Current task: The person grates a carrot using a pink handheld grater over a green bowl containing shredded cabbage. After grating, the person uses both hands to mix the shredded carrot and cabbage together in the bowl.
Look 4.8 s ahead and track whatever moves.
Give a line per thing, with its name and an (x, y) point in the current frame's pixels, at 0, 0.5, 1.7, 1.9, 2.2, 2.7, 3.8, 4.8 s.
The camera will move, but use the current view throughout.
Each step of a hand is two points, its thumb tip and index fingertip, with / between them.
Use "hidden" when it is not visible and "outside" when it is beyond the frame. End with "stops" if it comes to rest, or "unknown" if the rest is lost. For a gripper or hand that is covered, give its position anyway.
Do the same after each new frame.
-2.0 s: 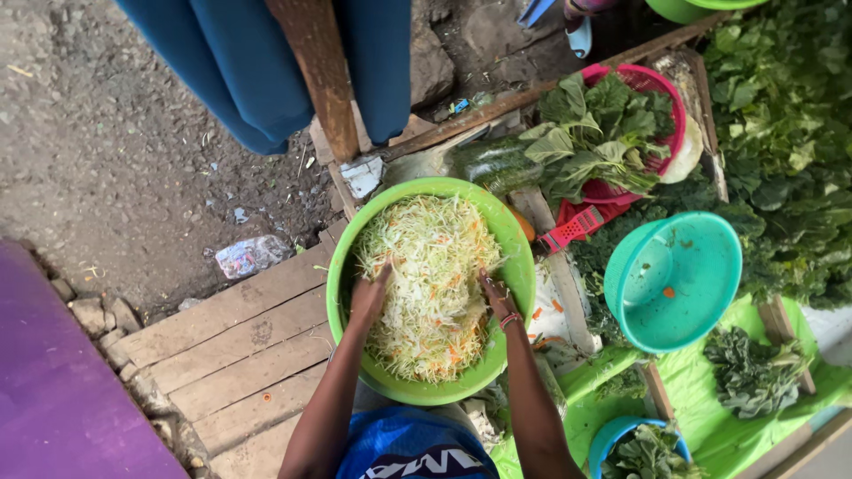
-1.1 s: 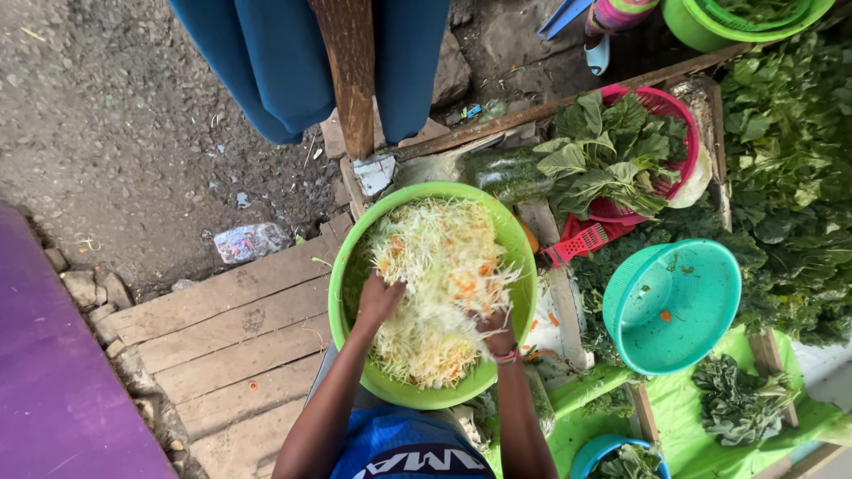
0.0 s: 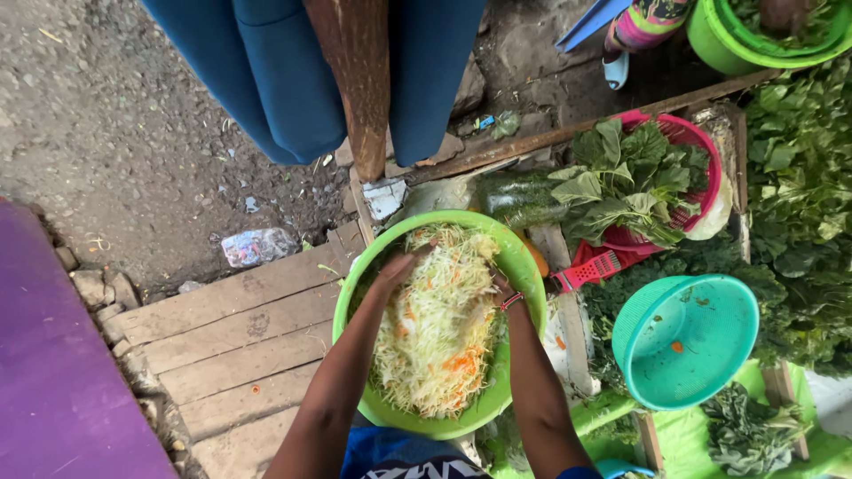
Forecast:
shredded cabbage and carrot mix: (437, 322) (432, 317) (427, 308) (425, 291) (434, 296) (435, 295) (444, 306) (439, 305)
left hand: (430, 247)/(417, 253) (423, 277)/(407, 235) (408, 326)/(430, 288) (412, 295)/(430, 258) (426, 307)/(414, 257) (409, 291)/(375, 262) (424, 310)/(412, 287) (404, 348)/(431, 279)
right hand: (497, 227)/(485, 220) (475, 301)/(483, 269) (437, 333)/(438, 304) (466, 293)/(461, 273) (463, 312)/(483, 289) (480, 316)/(486, 292) (468, 315)/(464, 291) (467, 348)/(470, 315)

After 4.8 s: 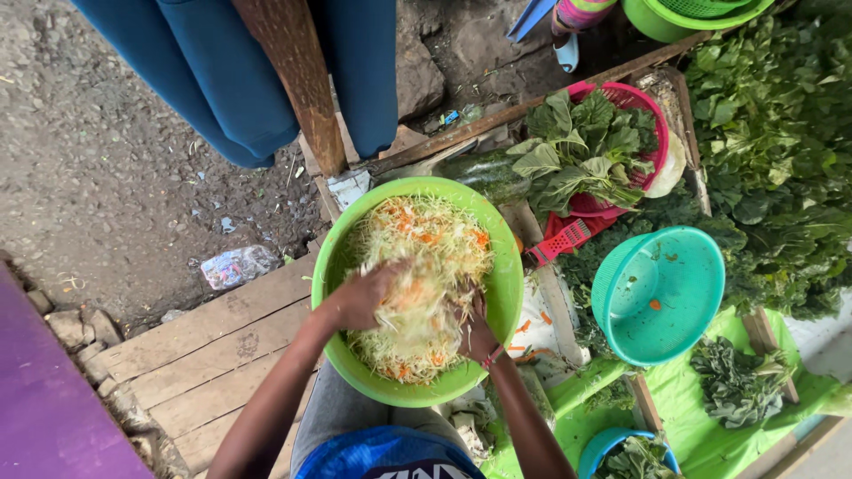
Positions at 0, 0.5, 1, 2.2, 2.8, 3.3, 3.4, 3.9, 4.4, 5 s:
shredded cabbage and carrot mix: (419, 287) (416, 286) (408, 285) (417, 288) (417, 309) (416, 296) (415, 296) (410, 286) (418, 289) (418, 283)
left hand: (387, 330)/(406, 261) (381, 278)/(362, 256) (428, 269)/(414, 243) (386, 240)/(366, 271) (400, 264)/(385, 251) (403, 307)/(410, 271) (401, 325)/(412, 284) (373, 307)/(343, 298) (397, 287)/(389, 295) (387, 305)/(384, 279)
right hand: (453, 329)/(452, 296) (467, 315)/(479, 296) (455, 241)/(459, 235) (504, 246)/(487, 235) (439, 247)/(442, 223) (471, 299)/(463, 280) (452, 335)/(463, 296) (461, 336)/(473, 306) (466, 279)/(443, 274) (467, 287)/(446, 281)

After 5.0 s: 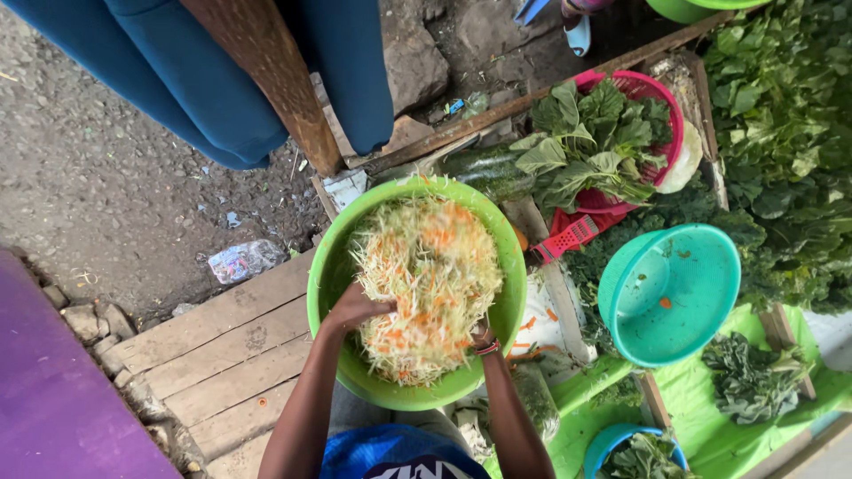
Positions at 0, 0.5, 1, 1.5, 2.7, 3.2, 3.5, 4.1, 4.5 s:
left hand: (395, 308)/(391, 280) (384, 270)/(375, 248) (398, 308)/(375, 300) (411, 322)/(398, 313) (396, 312)/(395, 271) (389, 306)/(392, 285) (429, 275)/(428, 255) (391, 306)/(397, 280) (405, 284)/(402, 253)
right hand: (476, 289)/(455, 283) (488, 296)/(458, 289) (468, 338)/(484, 295) (467, 298)/(445, 300) (486, 292)/(473, 276) (462, 320)/(460, 305) (447, 275)/(465, 250) (443, 312)/(440, 276) (451, 214)/(472, 191)

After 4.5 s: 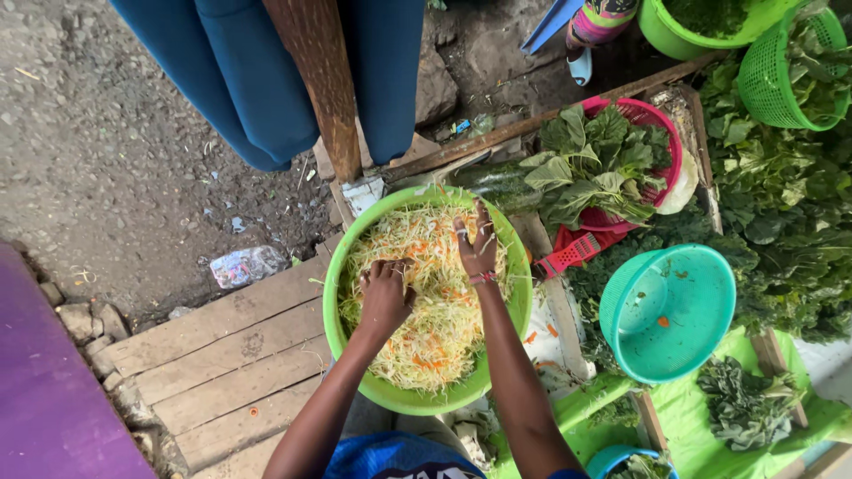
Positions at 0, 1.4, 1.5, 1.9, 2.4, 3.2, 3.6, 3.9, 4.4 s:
shredded cabbage and carrot mix: (425, 295) (428, 315) (425, 314) (419, 309) (425, 303) (426, 305) (424, 318) (421, 310) (426, 306)
left hand: (411, 291)/(409, 260) (419, 257)/(402, 255) (420, 259)/(409, 258) (400, 297)/(382, 259) (399, 343)/(391, 293) (417, 270)/(398, 274) (418, 283)/(420, 268) (427, 291)/(430, 258) (428, 307)/(430, 271)
right hand: (456, 224)/(477, 202) (451, 247)/(453, 237) (444, 253)/(446, 239) (437, 303)/(452, 266) (440, 365)/(458, 319) (498, 291)/(494, 274) (489, 298)/(469, 281) (478, 301)/(469, 286) (435, 345)/(449, 315)

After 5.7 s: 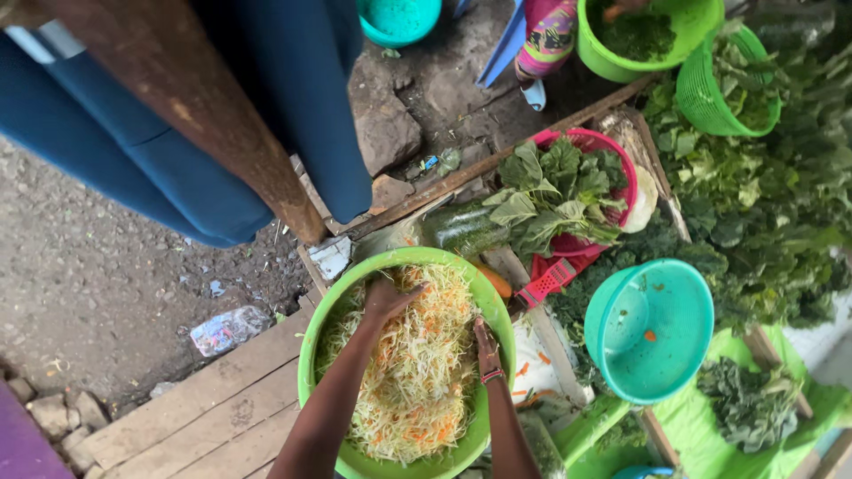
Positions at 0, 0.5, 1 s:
left hand: (423, 289)/(393, 306) (432, 320)/(426, 312) (405, 354)/(414, 289)
right hand: (470, 315)/(474, 305) (453, 303)/(449, 293) (466, 340)/(459, 322)

